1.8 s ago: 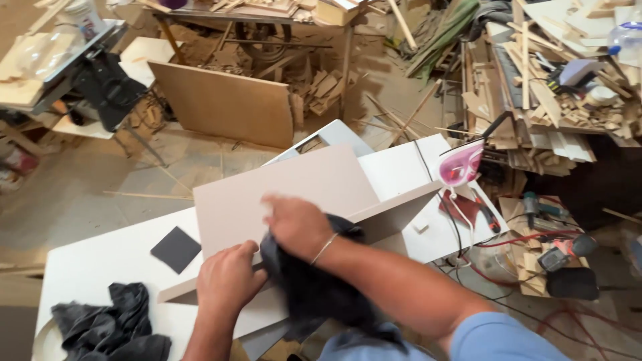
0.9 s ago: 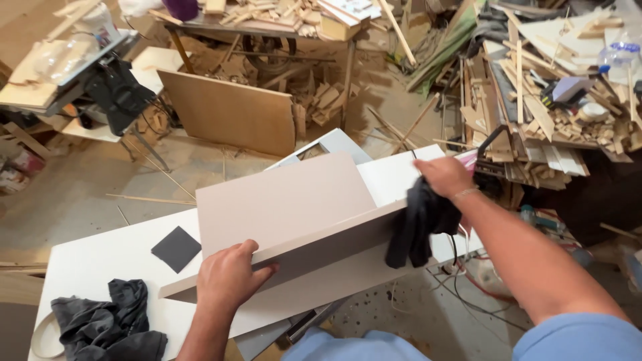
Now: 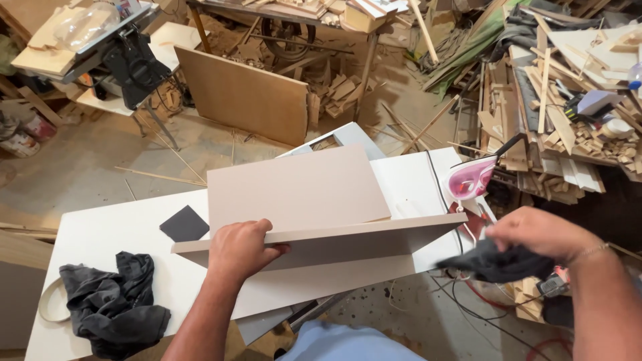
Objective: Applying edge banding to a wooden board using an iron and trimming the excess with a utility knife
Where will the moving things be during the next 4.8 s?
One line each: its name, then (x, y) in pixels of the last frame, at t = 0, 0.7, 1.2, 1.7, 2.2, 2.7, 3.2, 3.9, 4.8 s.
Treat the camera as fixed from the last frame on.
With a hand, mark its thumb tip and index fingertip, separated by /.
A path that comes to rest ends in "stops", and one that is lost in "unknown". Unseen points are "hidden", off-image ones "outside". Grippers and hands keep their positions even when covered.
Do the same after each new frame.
beige laminated board: (321, 244) (322, 242) (332, 250) (344, 247) (337, 243) (322, 248) (306, 256) (316, 273) (324, 260)
dark grey wiping cloth: (500, 263) (346, 246) (365, 272) (268, 272) (124, 287) stops
left hand: (286, 249)/(258, 242) (328, 251)/(309, 203) (365, 242)/(368, 217) (256, 255)/(246, 229) outside/(37, 312) (186, 299)/(177, 274) (203, 281)/(204, 273) (183, 284)/(202, 278) (181, 269)/(216, 256)
right hand: (484, 232)/(504, 251) (352, 189)/(363, 191) (382, 196)/(391, 201) (380, 194)/(394, 203) (386, 183)/(401, 194) (372, 193)/(385, 198) (470, 218)/(476, 210) (421, 242)/(416, 234) unknown

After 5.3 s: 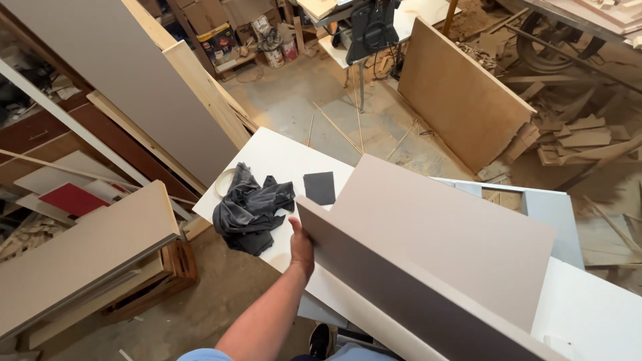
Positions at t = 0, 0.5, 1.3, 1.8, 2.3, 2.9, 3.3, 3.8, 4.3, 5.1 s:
beige laminated board: (421, 296) (473, 289) (425, 240) (434, 236) (485, 272) (431, 250) (400, 267) (329, 205) (328, 171) (309, 165)
left hand: (291, 213)/(317, 218) (332, 181)/(331, 208) (342, 174)/(338, 198) (349, 176)/(343, 199) (387, 195)/(395, 214) (339, 175)/(326, 189) (295, 203)/(300, 228) (252, 153)/(246, 171) (259, 142)/(262, 141) (252, 142)/(249, 142)

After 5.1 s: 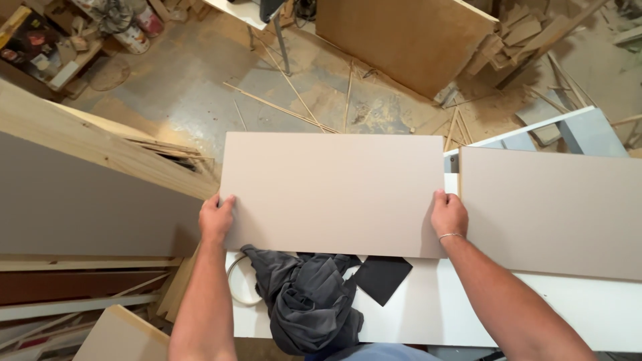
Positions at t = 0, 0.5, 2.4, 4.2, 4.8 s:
beige laminated board: (333, 193) (330, 203) (334, 200) (393, 196) (393, 196)
left hand: (232, 197)/(222, 195) (236, 204)/(224, 203) (356, 265)/(347, 253) (527, 323)/(505, 300) outside
right hand: (439, 191)/(439, 201) (428, 202)/(442, 213) (489, 309)/(492, 300) outside outside

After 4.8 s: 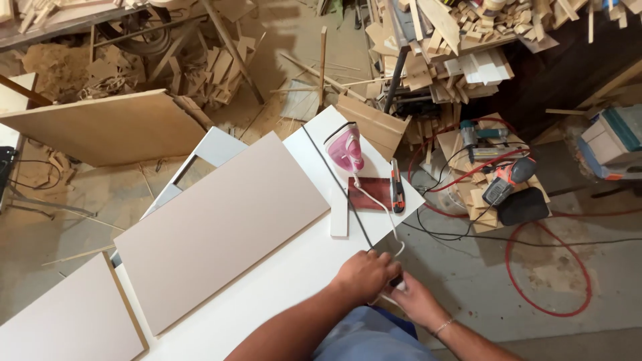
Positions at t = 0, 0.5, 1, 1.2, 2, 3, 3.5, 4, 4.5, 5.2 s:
white iron cord with plug: (399, 285) (426, 308) (459, 306) (442, 268) (251, 149) (303, 123) stops
black extension cord with socket: (386, 269) (417, 295) (423, 282) (403, 257) (400, 249) (390, 234) (378, 234) stops
left hand: (386, 279)/(394, 269) (411, 287)/(414, 286) (414, 270)/(420, 269) (397, 286)/(421, 268) (295, 143)/(301, 159) (279, 270)/(282, 273) (148, 332)/(157, 331) (133, 302)/(118, 303) (196, 310)/(154, 303) (171, 312)/(146, 307)
right hand: (387, 288)/(388, 281) (411, 314)/(419, 303) (444, 309)/(446, 289) (427, 268)/(428, 250) (401, 288)/(402, 294) (387, 241)/(387, 224) (330, 247)/(331, 231) (284, 206)/(295, 184) (259, 139)/(275, 131) (279, 111)/(285, 119)

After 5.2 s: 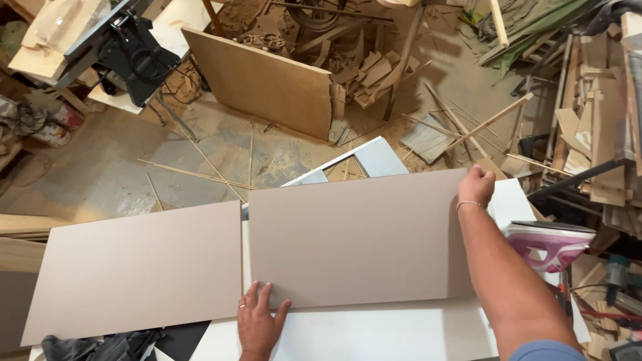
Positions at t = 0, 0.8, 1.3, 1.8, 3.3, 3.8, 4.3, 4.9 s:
beige laminated board: (356, 239) (375, 311) (361, 328) (379, 284) hidden (343, 314) (373, 313) (374, 335)
dark grey wiping cloth: (110, 348) (110, 348) (110, 348) (110, 348) outside outside outside outside
left hand: (286, 302)/(267, 284) (198, 313)/(235, 302) (187, 332)/(230, 325) (206, 300)/(208, 297) outside outside outside (312, 287)/(306, 292)
right hand: (480, 167)/(475, 176) (589, 255)/(566, 269) (574, 262)/(567, 278) (504, 355)/(496, 348) unknown

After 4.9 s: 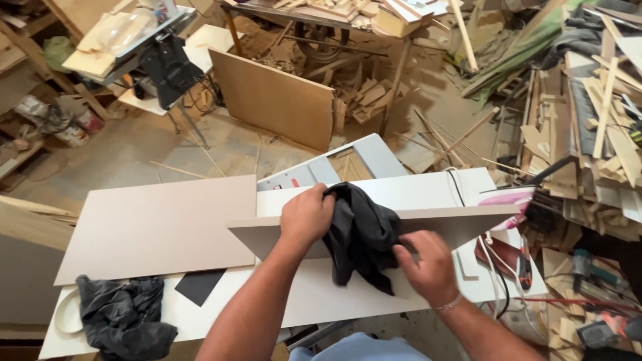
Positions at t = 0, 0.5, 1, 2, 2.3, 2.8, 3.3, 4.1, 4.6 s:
beige laminated board: (376, 231) (358, 227) (369, 229) (370, 233) (377, 234) (372, 228) (356, 233) (366, 232) (374, 230)
dark grey wiping cloth: (359, 233) (402, 246) (395, 268) (543, 290) (486, 260) (464, 237) (375, 222) (173, 238) (121, 234)
left hand: (331, 194)/(324, 204) (335, 193)/(327, 196) (339, 239)/(313, 229) (338, 236)/(313, 232) (340, 236)/(315, 231) (336, 235)/(319, 227) (331, 236)/(318, 226) (264, 244)/(259, 239) (266, 248)/(262, 244)
right hand: (397, 248)/(401, 241) (473, 227)/(477, 204) (396, 250)/(398, 238) (572, 278)/(562, 271) (441, 241)/(447, 213) (447, 227)/(457, 214) (353, 239)/(366, 228) (240, 248)/(257, 239) (209, 251)/(218, 243)

